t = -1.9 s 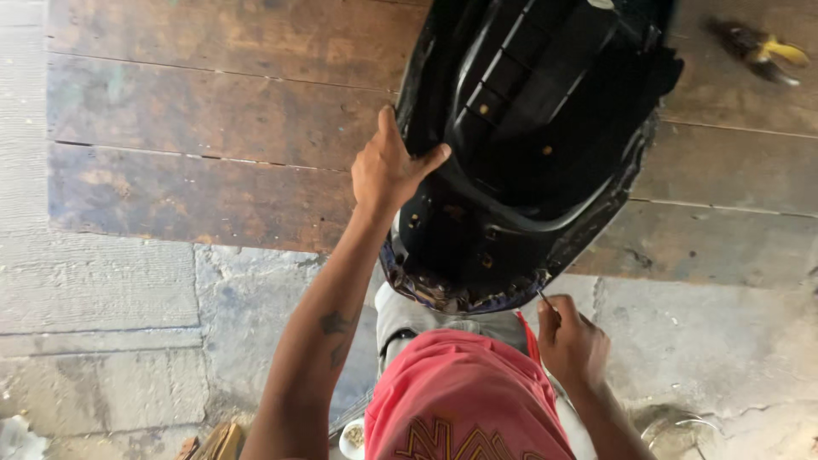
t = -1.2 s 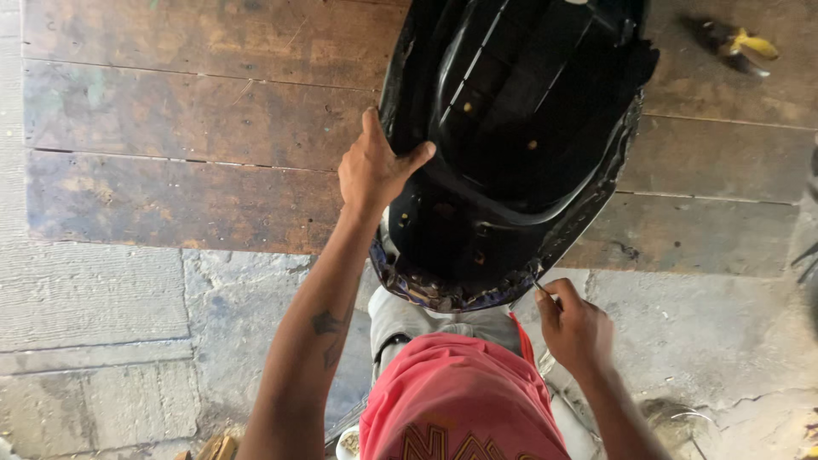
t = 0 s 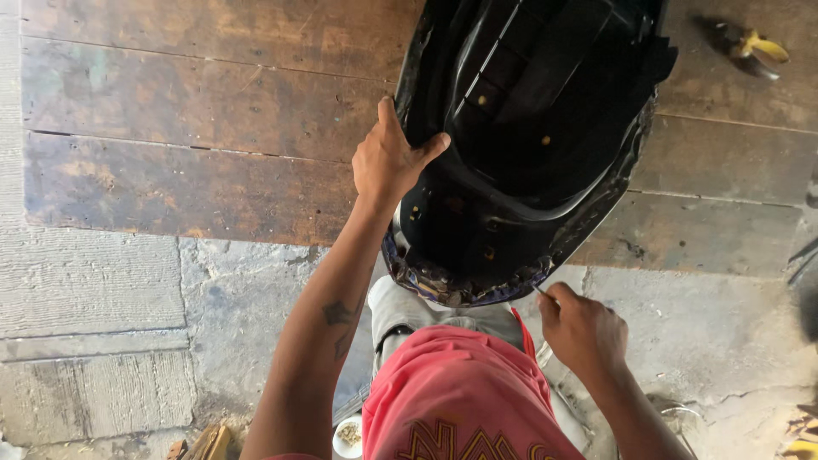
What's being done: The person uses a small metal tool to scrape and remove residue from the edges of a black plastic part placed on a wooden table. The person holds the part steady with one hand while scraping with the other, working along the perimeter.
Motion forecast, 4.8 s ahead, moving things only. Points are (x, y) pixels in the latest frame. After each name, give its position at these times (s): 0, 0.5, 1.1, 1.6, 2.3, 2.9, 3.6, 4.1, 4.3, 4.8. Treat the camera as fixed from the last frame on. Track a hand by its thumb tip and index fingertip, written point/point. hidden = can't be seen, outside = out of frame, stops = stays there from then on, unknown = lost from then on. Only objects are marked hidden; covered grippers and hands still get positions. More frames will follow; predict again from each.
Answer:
small metal scraping tool: (541, 294) (542, 297) (543, 295) (533, 308) (531, 303) (542, 297) stops
left hand: (450, 141)/(396, 121) (450, 136)/(394, 114) (454, 142)/(396, 122) (455, 153)/(394, 116) (453, 148)/(392, 120) (456, 145)/(387, 115) (454, 143)/(388, 108) (455, 148)/(390, 114) (452, 145)/(386, 113) (453, 143)/(382, 113)
right hand: (543, 302)/(554, 305) (540, 303)/(554, 298) (542, 304)/(550, 302) (529, 304)/(535, 301) (527, 294)/(535, 298) (543, 303)/(550, 301) (541, 303)/(545, 304) stops

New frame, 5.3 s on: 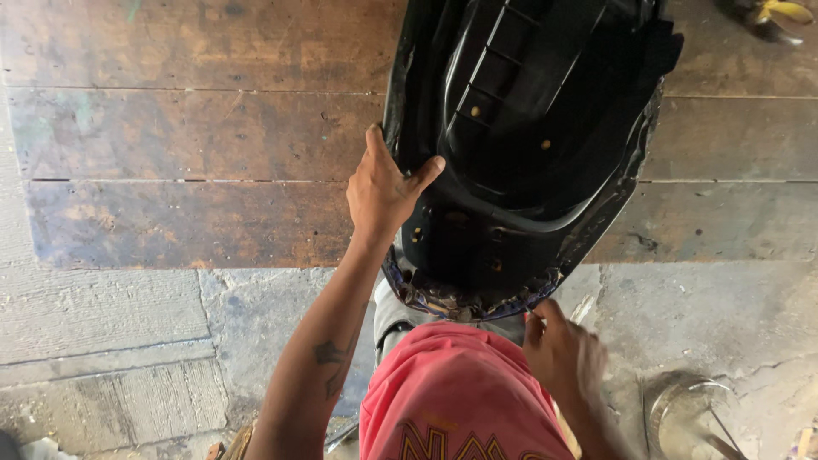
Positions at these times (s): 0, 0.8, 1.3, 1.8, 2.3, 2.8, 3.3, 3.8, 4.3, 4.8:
small metal scraping tool: (532, 313) (532, 315) (527, 320) (521, 317) (516, 311) (518, 307) (516, 309) (521, 310) (515, 312) (512, 305)
left hand: (444, 163)/(372, 134) (442, 158)/(373, 132) (443, 156)/(376, 136) (442, 155)/(378, 132) (440, 152)/(373, 122) (441, 153)/(375, 127) (438, 151)/(375, 129) (442, 151)/(369, 120) stops
right hand: (531, 318)/(535, 321) (529, 322)/(541, 321) (526, 326)/(535, 327) (518, 321)/(523, 322) (514, 308)/(522, 310) (522, 316)/(528, 320) (517, 320)/(526, 324) (526, 318)/(533, 318) (513, 324)/(520, 326) (515, 314)/(522, 315)

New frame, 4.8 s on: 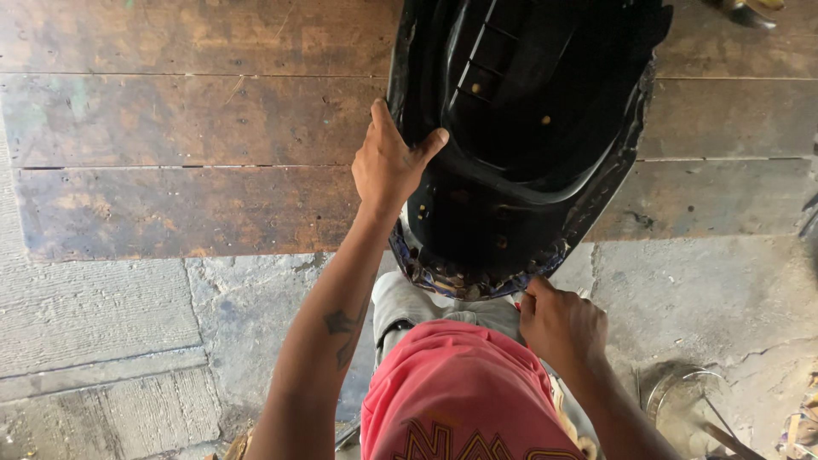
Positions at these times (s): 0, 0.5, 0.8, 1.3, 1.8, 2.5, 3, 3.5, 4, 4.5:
black plastic motorcycle seat base: (524, 91) (521, 95) (534, 92) (531, 85) (533, 84) (519, 94) (481, 84) (472, 75) (464, 78) (465, 78)
small metal scraping tool: (525, 291) (524, 297) (537, 294) (529, 294) (533, 294) (519, 298) (577, 284) (571, 270) (564, 267) (545, 265)
left hand: (452, 135)/(381, 108) (448, 141)/(385, 119) (460, 147)/(387, 113) (449, 137)/(392, 106) (424, 117)/(395, 109) (404, 145)/(383, 129) (402, 185)/(355, 159) (473, 155)/(476, 82) (437, 147)/(471, 84) (457, 158)/(476, 88)
right hand: (529, 300)/(536, 301) (528, 305)/(535, 305) (540, 301)/(546, 301) (528, 303)/(537, 308) (534, 298)/(539, 296) (517, 308)/(524, 305) (577, 291)/(583, 284) (574, 274)/(579, 270) (566, 274)/(574, 274) (564, 285)/(555, 266)

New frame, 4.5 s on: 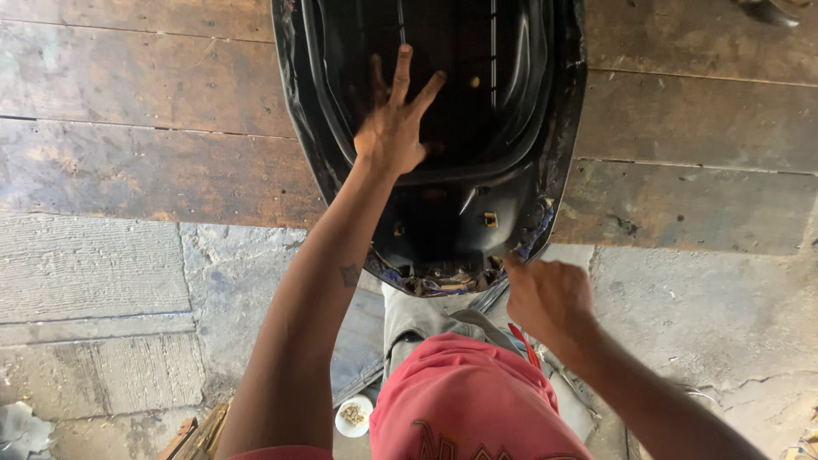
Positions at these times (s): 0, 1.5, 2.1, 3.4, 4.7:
black plastic motorcycle seat base: (432, 64) (420, 65) (418, 69) (423, 68) (426, 82)
small metal scraping tool: (509, 263) (506, 273) (502, 272) (509, 282) (500, 280)
left hand: (424, 148)/(443, 74) (396, 141)/(431, 76) (418, 148)/(438, 81) (408, 136)/(437, 75) (402, 140)/(439, 81)
right hand: (526, 285)/(520, 265) (508, 278)/(514, 280) (505, 275)/(509, 279) (512, 287)/(518, 292) (508, 282)/(516, 285)

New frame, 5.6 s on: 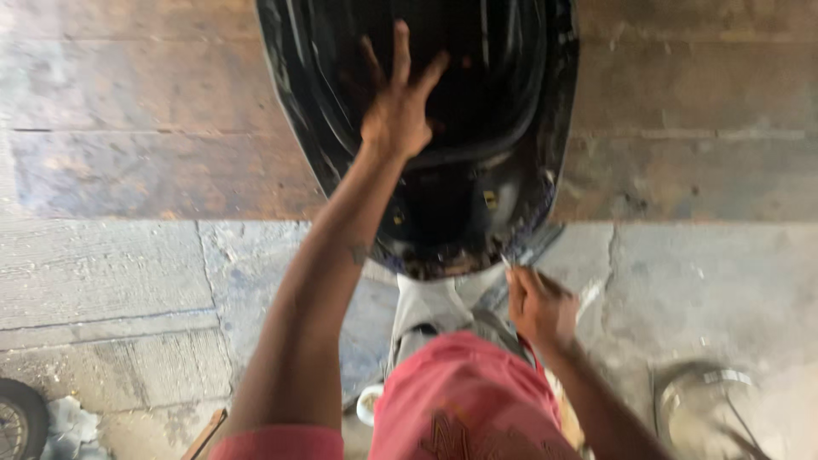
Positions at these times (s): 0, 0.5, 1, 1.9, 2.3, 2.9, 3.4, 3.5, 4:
black plastic motorcycle seat base: (422, 49) (420, 36) (422, 37) (410, 29) (418, 24) (423, 26) (417, 18) (417, 9) (407, 4)
small metal scraping tool: (507, 264) (505, 257) (515, 259) (505, 249) (508, 246) (511, 250) (523, 224) (519, 225) (556, 212)
left hand: (426, 123)/(441, 51) (418, 109)/(439, 36) (403, 105)/(439, 35) (407, 103)/(435, 36) (413, 102)/(436, 28) (408, 104)/(438, 31) (399, 93)/(438, 26) (397, 91)/(438, 25) (403, 90)/(437, 25)
right hand: (507, 271)/(512, 273) (508, 259)/(515, 266) (519, 268)/(527, 264) (505, 249)/(514, 249) (506, 248)/(515, 255) (516, 259)/(518, 260) (496, 226)/(517, 246) (498, 226)/(516, 243) (520, 202)/(545, 199)

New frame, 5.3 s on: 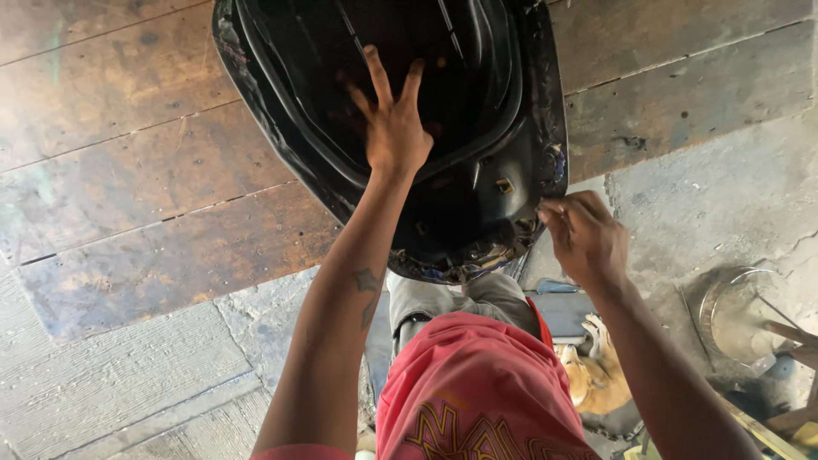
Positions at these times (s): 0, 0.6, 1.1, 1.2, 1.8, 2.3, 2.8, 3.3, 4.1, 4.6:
black plastic motorcycle seat base: (392, 59) (397, 66) (421, 58) (422, 59) (430, 37) (420, 13) (385, 32) (372, 25) stops
small metal scraping tool: (565, 220) (568, 299) (555, 274) (544, 269) (567, 288) (567, 310) (559, 280) (552, 220) (541, 211) (523, 209)
left hand: (398, 128)/(415, 61) (403, 128)/(418, 58) (471, 178)/(454, 121) (477, 254)/(481, 180) (484, 225)/(490, 189) (509, 163)/(490, 114) (428, 95)/(424, 57) (451, 76)/(410, 34) (446, 78)/(409, 30) (444, 81)/(410, 40)
right hand: (540, 212)/(545, 204) (540, 292)/(553, 282) (552, 280)/(552, 263) (545, 279)/(545, 261) (571, 298)/(572, 284) (570, 316)/(570, 304) (561, 291)/(564, 278) (550, 223)/(553, 216) (542, 217)/(549, 217) (526, 210)/(527, 214)

